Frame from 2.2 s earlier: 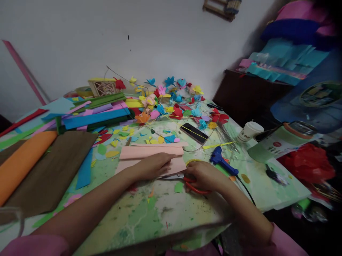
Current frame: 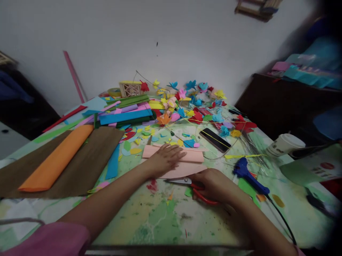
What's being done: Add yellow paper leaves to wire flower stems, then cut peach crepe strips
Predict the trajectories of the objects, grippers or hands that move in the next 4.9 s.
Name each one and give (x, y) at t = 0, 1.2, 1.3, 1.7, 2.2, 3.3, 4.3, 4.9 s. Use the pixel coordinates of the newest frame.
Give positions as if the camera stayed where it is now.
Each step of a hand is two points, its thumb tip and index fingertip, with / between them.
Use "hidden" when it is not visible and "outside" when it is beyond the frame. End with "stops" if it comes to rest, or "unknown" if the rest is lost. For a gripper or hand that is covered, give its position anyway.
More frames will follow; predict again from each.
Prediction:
red and yellow handled scissors: (192, 183) (180, 180) (179, 180) (173, 179) (168, 178) (164, 193) (208, 153) (213, 154)
left hand: (177, 165)/(185, 154) (169, 161)/(175, 149) stops
right hand: (199, 188)/(193, 186) (188, 185)/(188, 186) (186, 184)/(186, 186) (179, 182)/(173, 181) (174, 184)/(169, 182) (170, 196)/(159, 188) (212, 155)/(213, 149) (202, 153)/(199, 156)

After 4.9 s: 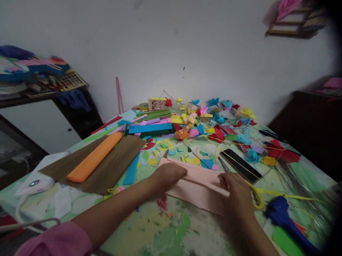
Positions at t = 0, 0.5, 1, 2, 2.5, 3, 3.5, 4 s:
long peach crepe strip: (203, 183) (195, 168) (181, 149) (158, 156) stops
narrow peach crepe strip: hidden hidden (196, 157) (183, 150) stops
left hand: (179, 175)/(182, 176) (182, 165)/(181, 162) (168, 152)/(172, 150) (198, 189)/(202, 190) (198, 197)/(204, 194) (198, 198)/(204, 193) (202, 200)/(206, 195) (201, 199)/(203, 197)
right hand: (221, 178)/(218, 181) (209, 185)/(207, 190) (211, 184)/(209, 192) (205, 189)/(202, 206) (203, 193)/(199, 206) (207, 193)/(199, 206) (206, 194)/(197, 211) (206, 194)/(196, 210)

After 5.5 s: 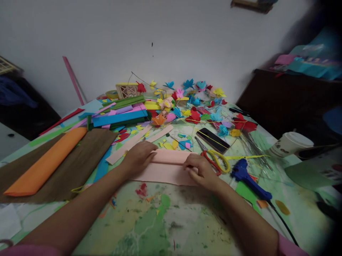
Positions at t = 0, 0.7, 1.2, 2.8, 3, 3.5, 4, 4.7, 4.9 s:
left hand: (156, 154)/(157, 153) (149, 150)/(155, 146) (159, 171)/(161, 163) (142, 188)/(143, 180) (148, 183)/(146, 184) (150, 171)/(147, 173) (150, 170)/(146, 172) stops
right hand: (186, 171)/(186, 173) (177, 181)/(177, 183) (180, 182)/(178, 177) (188, 179)/(191, 180) (189, 176)/(193, 180) (184, 169)/(191, 175) (183, 174)/(184, 176) (161, 223)/(161, 179) (161, 221)/(160, 179)

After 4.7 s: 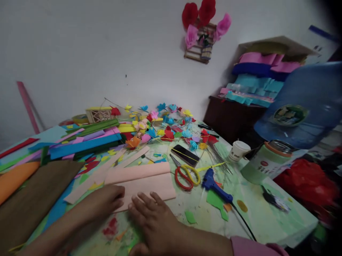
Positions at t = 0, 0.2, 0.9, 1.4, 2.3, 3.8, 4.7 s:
left hand: (119, 201)/(117, 205) (118, 201)/(116, 204) (118, 201)/(114, 205) (123, 198)/(117, 204) (122, 198)/(121, 201) (118, 202)/(118, 187) (140, 235)/(146, 208)
right hand: outside/(131, 206) outside/(131, 206) (128, 254)/(132, 206) (128, 250)/(135, 207) (131, 250)/(139, 203) unknown

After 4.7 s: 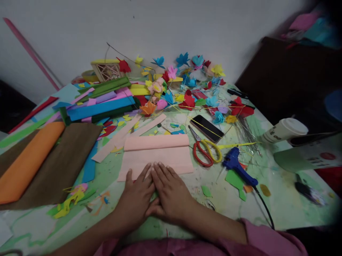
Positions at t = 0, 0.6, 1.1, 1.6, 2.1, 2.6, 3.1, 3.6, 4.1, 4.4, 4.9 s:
red and yellow handled scissors: (201, 144) (201, 144) (201, 144) (201, 144) (201, 144) (201, 144) (201, 144) (199, 143) (210, 144) (209, 170) (220, 175)
left hand: (159, 195)/(164, 175) (144, 199)/(140, 170) (166, 241)/(173, 198) (101, 205)/(95, 182) (165, 203)/(166, 177) (142, 200)/(143, 174) unknown
right hand: (148, 210)/(153, 170) (170, 195)/(177, 164) (171, 193)/(178, 164) (171, 193)/(178, 165) (162, 201)/(170, 167) (177, 195)/(183, 164) (182, 191)/(187, 164) (206, 153)/(205, 148) (216, 153)/(218, 140) (218, 180)/(211, 162) (223, 184)/(217, 167)

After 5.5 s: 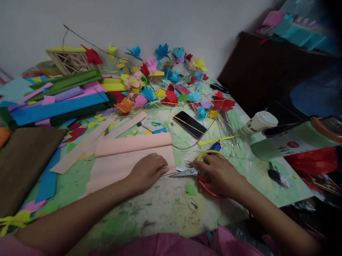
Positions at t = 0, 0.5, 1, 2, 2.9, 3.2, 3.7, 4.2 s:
red and yellow handled scissors: (196, 172) (193, 173) (194, 172) (193, 173) (189, 174) (186, 173) (184, 175) (182, 174)
left hand: (168, 168)/(166, 171) (168, 169)/(166, 171) (168, 169)/(165, 170) (168, 169)/(165, 170) (168, 169)/(165, 171) (168, 169)/(165, 170) (168, 167)/(166, 170) (159, 168)/(164, 153)
right hand: (201, 178)/(193, 165) (196, 178)/(189, 166) (197, 177)/(189, 167) (198, 176)/(191, 168) (194, 177)/(188, 172) (190, 176)/(186, 170) (189, 176)/(184, 172) (188, 179)/(181, 172)

